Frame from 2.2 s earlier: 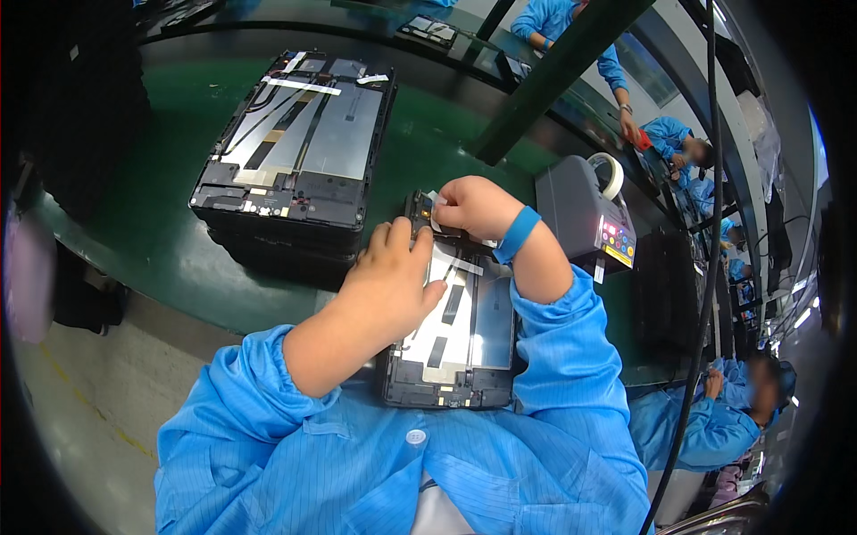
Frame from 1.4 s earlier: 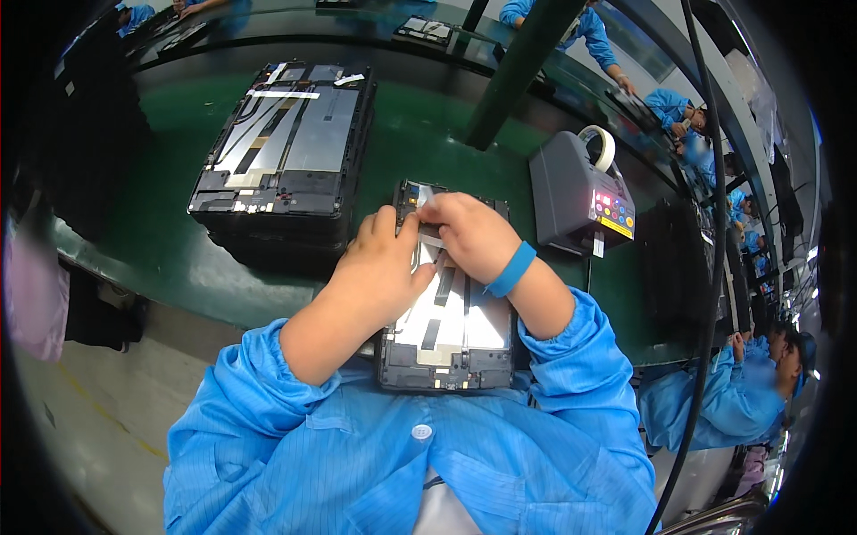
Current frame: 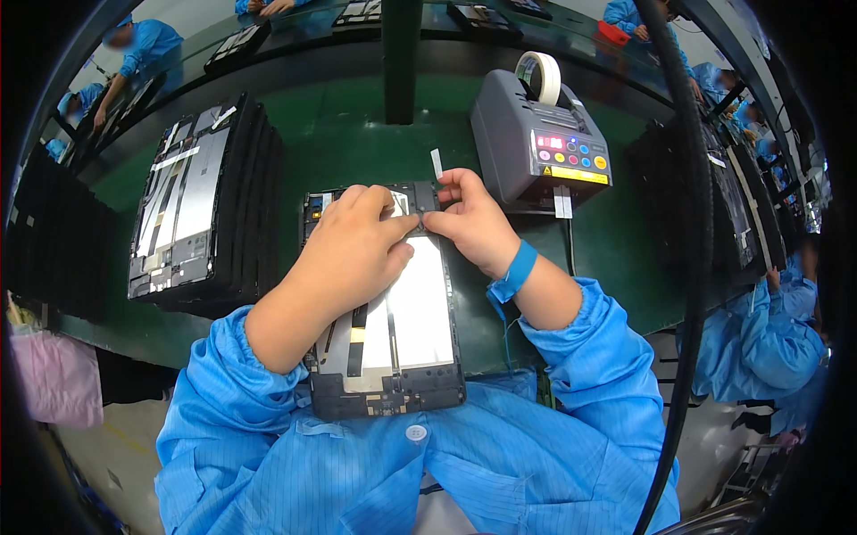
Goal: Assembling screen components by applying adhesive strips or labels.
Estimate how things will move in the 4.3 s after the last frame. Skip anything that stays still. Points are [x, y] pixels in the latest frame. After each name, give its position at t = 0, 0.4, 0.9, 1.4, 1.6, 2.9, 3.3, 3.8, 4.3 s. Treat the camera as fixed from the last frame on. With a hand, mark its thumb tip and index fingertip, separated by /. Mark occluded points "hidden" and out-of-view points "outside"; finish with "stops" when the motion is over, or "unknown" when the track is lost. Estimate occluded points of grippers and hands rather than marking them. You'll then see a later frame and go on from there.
left hand: [401, 249]/[411, 222] [401, 254]/[408, 224] [405, 254]/[410, 221] [412, 258]/[416, 223] [414, 258]/[418, 223] [410, 250]/[414, 219] [414, 221]/[407, 216] [408, 220]/[402, 215] [398, 240]/[411, 214]
right hand: [425, 219]/[437, 178] [411, 228]/[425, 182] [429, 228]/[441, 183] [440, 228]/[448, 168] [442, 223]/[451, 166] [447, 211]/[451, 182] [423, 210]/[441, 181] [427, 207]/[434, 181] [432, 206]/[447, 175]

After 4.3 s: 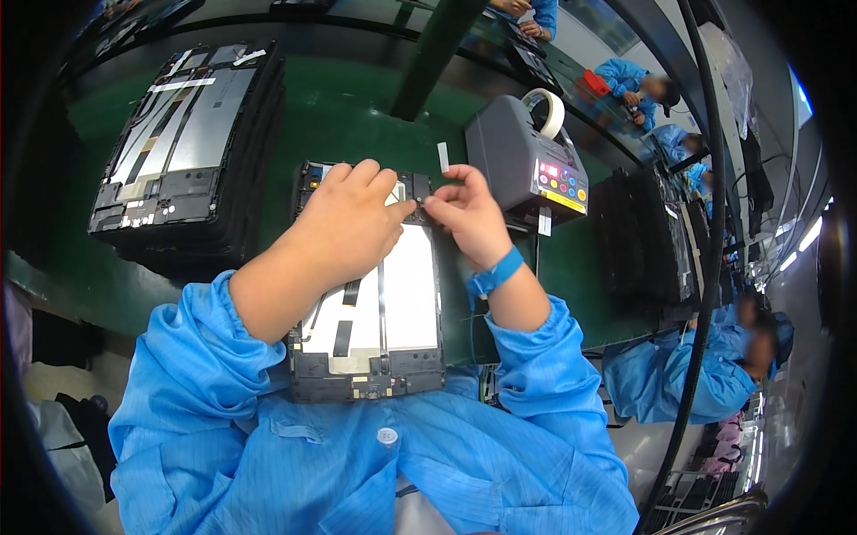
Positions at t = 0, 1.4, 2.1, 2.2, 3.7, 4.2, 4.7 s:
short white tape strip: [443, 156] hidden [411, 209] [411, 210] stops
left hand: [390, 227]/[407, 205] [390, 265]/[389, 200] [387, 290]/[400, 247] [392, 278]/[404, 241] [402, 254]/[406, 207] stops
right hand: [424, 202]/[440, 177] [446, 234]/[442, 218] [426, 206]/[425, 194] [424, 205]/[424, 194] [423, 199]/[427, 199] [426, 202]/[429, 203] [427, 205]/[435, 207]

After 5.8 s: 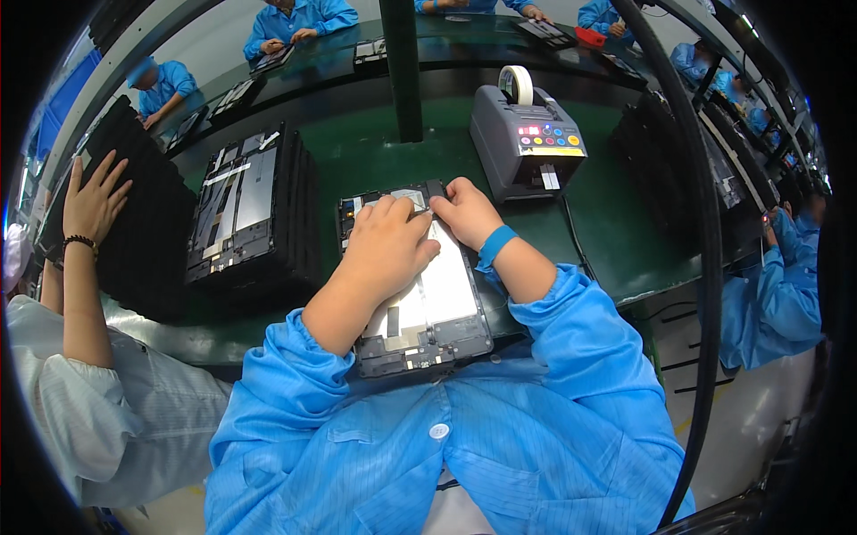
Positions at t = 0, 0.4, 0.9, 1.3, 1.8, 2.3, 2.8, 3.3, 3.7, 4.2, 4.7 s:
tablet screen panel: [415, 284] [402, 273] [298, 201] [229, 193] [229, 202] stops
short white tape strip: [436, 211] [432, 210] [360, 95] [271, 131] [263, 134] stops
short white tape strip: hidden hidden hidden hidden [551, 178] [538, 191] [593, 174] [445, 306] [428, 240] [392, 197] [370, 170]
short white tape strip: hidden hidden hidden hidden hidden [555, 179] [554, 178] [478, 229] [379, 295] [365, 244] [378, 240]
left hand: [431, 248]/[428, 220] [405, 387]/[346, 285] [306, 341]/[224, 217] [222, 277]/[187, 203] [355, 339]/[334, 289] [396, 334]/[390, 296] [421, 344]/[424, 312] [412, 330]/[408, 325] [378, 308]/[374, 287] [389, 280]/[358, 240] [391, 284]/[356, 241]
right hand: [429, 195]/[441, 200] [459, 277]/[468, 238] [398, 217]/[385, 157] [274, 192]/[285, 164] [573, 193]/[570, 192] [542, 184]/[526, 198] [560, 176]/[574, 173] [427, 347]/[421, 310] [408, 288]/[404, 261] [381, 232]/[339, 205] [387, 220]/[366, 181]

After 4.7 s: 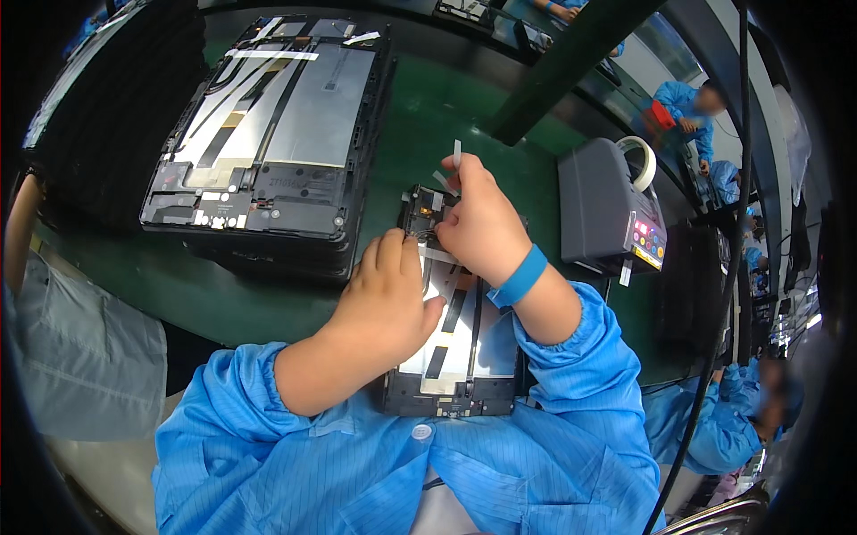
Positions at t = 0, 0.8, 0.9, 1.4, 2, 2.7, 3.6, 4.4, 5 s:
short white tape strip: [457, 152] [421, 187] [458, 161] [473, 160] [453, 153] [449, 210] [486, 369] [570, 244] [534, 190]
left hand: [429, 301]/[409, 234] [443, 291]/[423, 235] [445, 292]/[423, 234] [445, 291]/[422, 229] [442, 291]/[423, 229] [440, 288]/[419, 225] [461, 365]/[458, 353] [490, 268]/[503, 247] [477, 270]/[496, 243]
right hand: [449, 222]/[448, 165] [437, 233]/[423, 198] [444, 221]/[443, 173] [447, 216]/[457, 178] [443, 212]/[453, 176] [466, 237]/[441, 208] [471, 369]/[464, 357] [543, 267]/[545, 246] [498, 235]/[512, 191]

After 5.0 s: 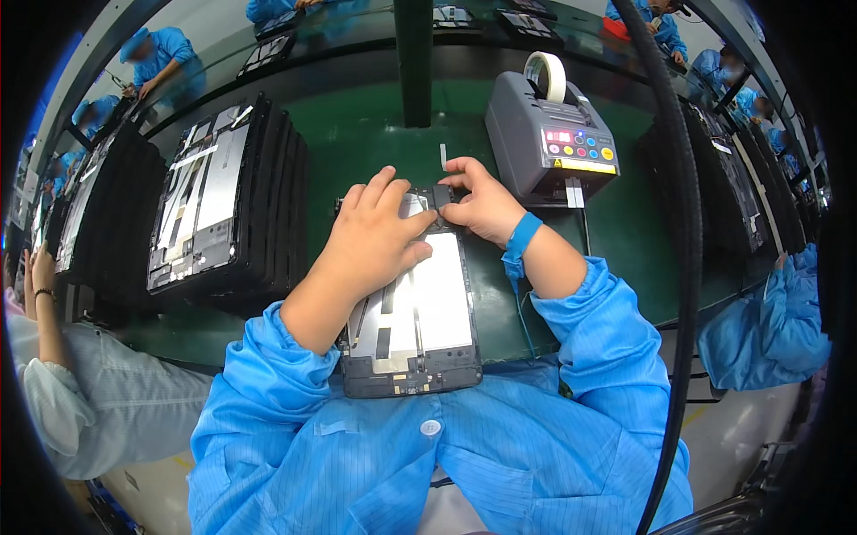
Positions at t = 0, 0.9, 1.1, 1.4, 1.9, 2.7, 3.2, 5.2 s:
tablet screen panel: [407, 294] [407, 294] [407, 294] [407, 294] [375, 275] [168, 177] stops
stack of tablet screen panels: [716, 190] [716, 190] [716, 190] [716, 190] [716, 190] [716, 190] [716, 190] [689, 212]
short white tape strip: [443, 156] [436, 222] [437, 221] [442, 216] [421, 190] [191, 109] stops
left hand: [423, 251]/[430, 219] [428, 226]/[428, 219] [432, 225]/[426, 221] [420, 251]/[416, 203] [374, 422]/[316, 303] [247, 329]/[213, 291] [307, 213]/[302, 189] [632, 265]/[619, 229]
right hand: [439, 211]/[444, 167] [443, 215]/[450, 216] [447, 212]/[460, 204] [472, 202]/[475, 209] [474, 323]/[480, 259] [348, 253]/[353, 192] [617, 307]/[617, 292] unknown

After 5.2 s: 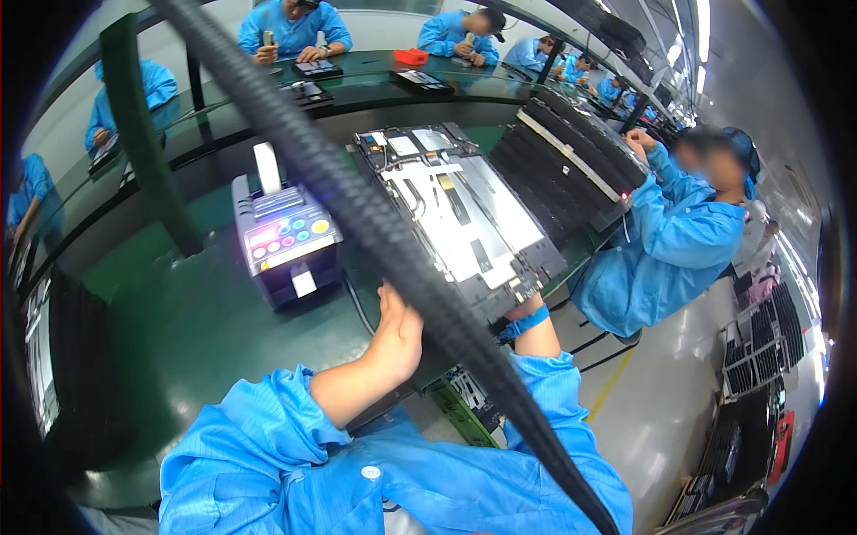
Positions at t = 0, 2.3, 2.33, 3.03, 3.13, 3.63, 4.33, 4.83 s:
stack of tablet screen panels: [458, 225] [198, 411] [201, 409] [202, 388] [198, 389] [211, 391] [160, 402] [160, 402]
short white tape strip: hidden [301, 284] [301, 284] [301, 284] [301, 284] [337, 352] [138, 469] [83, 348]
left hand: [420, 305]/[401, 273] [93, 375]/[127, 339] [93, 366]/[129, 331] [114, 387]/[149, 358] [105, 401]/[136, 363] [120, 418]/[139, 379] [174, 471]/[151, 455] [117, 390]/[84, 357]

